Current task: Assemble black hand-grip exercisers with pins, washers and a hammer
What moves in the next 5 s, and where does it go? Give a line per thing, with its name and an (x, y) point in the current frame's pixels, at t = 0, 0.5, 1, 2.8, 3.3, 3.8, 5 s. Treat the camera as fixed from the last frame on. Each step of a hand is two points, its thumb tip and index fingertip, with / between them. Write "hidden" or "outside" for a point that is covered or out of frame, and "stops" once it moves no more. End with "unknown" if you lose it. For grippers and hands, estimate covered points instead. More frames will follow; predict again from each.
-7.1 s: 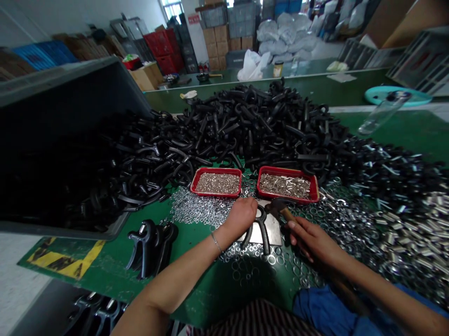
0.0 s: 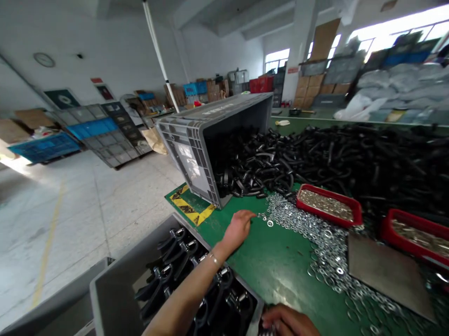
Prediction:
black grip handle with spring mount: hidden hidden (274, 179) (396, 267) (399, 275) (403, 283) (388, 273)
left hand: (247, 219)/(254, 215) (272, 192)/(272, 193) (286, 180)/(280, 176) outside/(424, 280) unknown

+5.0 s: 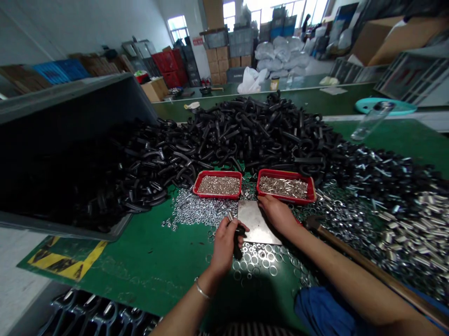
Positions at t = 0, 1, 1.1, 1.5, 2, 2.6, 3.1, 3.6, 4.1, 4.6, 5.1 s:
black grip handle with spring mount: (238, 237) (249, 223) (253, 224) (251, 228) (250, 231) (257, 236) (248, 226) (250, 227) (252, 228) (258, 227) (256, 230)
metal spring with sleeve: hidden (244, 215) (245, 215) (241, 219) (241, 219) (246, 227) (237, 210) (237, 211) (238, 212) (252, 213) (248, 212)
left hand: (239, 220)/(240, 227) (251, 211)/(255, 213) (254, 212)/(257, 213) (249, 215)/(251, 218) (247, 217)/(249, 220) (257, 222)/(260, 224) (251, 208)/(253, 212) unknown
right hand: (260, 206)/(257, 205) (266, 221)/(269, 225) (266, 220)/(269, 223) (259, 226)/(260, 230) (254, 230)/(254, 227) (264, 238)/(264, 232) (325, 208)/(320, 208) (351, 191)/(348, 187) (267, 227)/(266, 219) (267, 220)/(268, 229) (261, 230)/(264, 240)

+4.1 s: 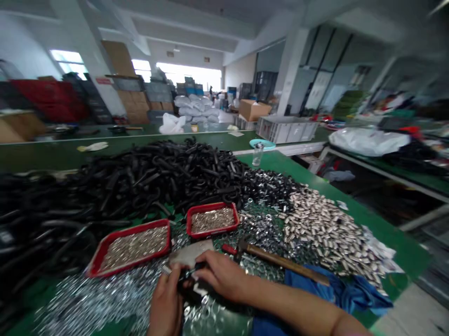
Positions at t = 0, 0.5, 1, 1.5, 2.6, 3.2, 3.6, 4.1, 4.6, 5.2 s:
wooden-handled hammer: (279, 261) (279, 261) (279, 261) (279, 261) (279, 261) (279, 261) (272, 254) (273, 251) (254, 267) (254, 272)
black grip handle with spring mount: (187, 284) (192, 278) (191, 284) (190, 286) (186, 293) (195, 281) (189, 270) stops
metal spring with sleeve: (167, 271) (184, 263) (178, 265) (179, 270) (172, 278) (197, 258) (202, 255) stops
left hand: (187, 277)/(189, 268) (188, 264)/(189, 270) (186, 266)/(186, 274) (184, 273)/(186, 277) (174, 277)/(179, 284) (199, 265)/(196, 269) (204, 222)/(205, 223) (201, 216)/(204, 217) (178, 259)/(183, 260) (194, 260)/(193, 260)
right hand: (198, 275)/(198, 265) (196, 267)/(202, 276) (192, 282)/(201, 292) (190, 292)/(199, 298) (184, 299)/(191, 291) (203, 287)/(202, 280) (262, 252)/(258, 251) (264, 253)/(262, 244) (244, 269)/(244, 267) (242, 272)/(242, 271)

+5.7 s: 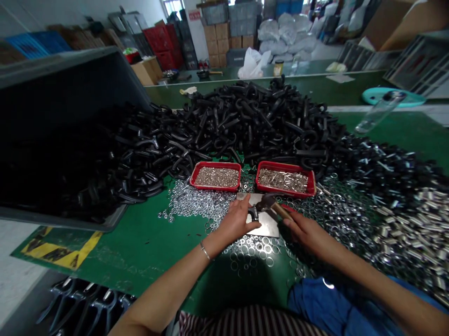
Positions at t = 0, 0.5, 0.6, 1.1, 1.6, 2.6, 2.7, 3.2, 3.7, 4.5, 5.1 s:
black grip handle with spring mount: (250, 214) (254, 220) (259, 224) (259, 224) (261, 238) (280, 231) (275, 236) (270, 243) (268, 237) (256, 225) (255, 224)
curved black grip handle: hidden hidden hidden hidden (192, 140) (243, 231) (245, 233) (250, 229) (247, 222) (244, 211) (242, 215)
metal spring with sleeve: (265, 208) (268, 212) (271, 218) (274, 212) (262, 221) hidden hidden hidden hidden hidden hidden
left hand: (258, 224)/(252, 194) (259, 228)/(249, 201) (236, 202)/(235, 188) (193, 153)/(199, 152) (197, 139)/(196, 137) (251, 216)/(251, 218) (252, 215)/(252, 218) (258, 214)/(259, 223) unknown
right hand: (285, 220)/(280, 213) (263, 214)/(259, 211) (265, 218)/(261, 213) (270, 209)/(264, 208) (261, 216)/(256, 231) (281, 202)/(275, 212) (276, 207)/(273, 215) (267, 215)/(270, 221) (267, 217)/(270, 226) (282, 180)/(281, 181) (279, 177)/(279, 177)

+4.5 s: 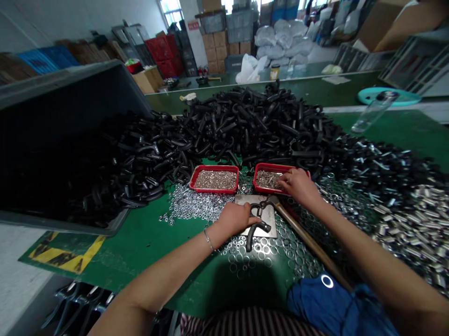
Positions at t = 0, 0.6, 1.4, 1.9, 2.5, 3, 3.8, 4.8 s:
wooden-handled hammer: (303, 235) (303, 235) (303, 235) (303, 235) (303, 235) (301, 236) (307, 234) (295, 231)
left hand: (260, 217)/(245, 208) (269, 178)/(267, 181) (254, 207)/(253, 209) (251, 214)/(251, 215) (251, 212)/(251, 214) (259, 229)/(253, 220) (247, 226)/(253, 216) (249, 224)/(241, 198)
right hand: (278, 182)/(277, 183) (276, 179)/(276, 179) (274, 181)/(274, 182) (277, 185)/(276, 185) (263, 203)/(266, 204) (270, 209)/(274, 205) (288, 219)/(292, 215) (275, 224)/(273, 220)

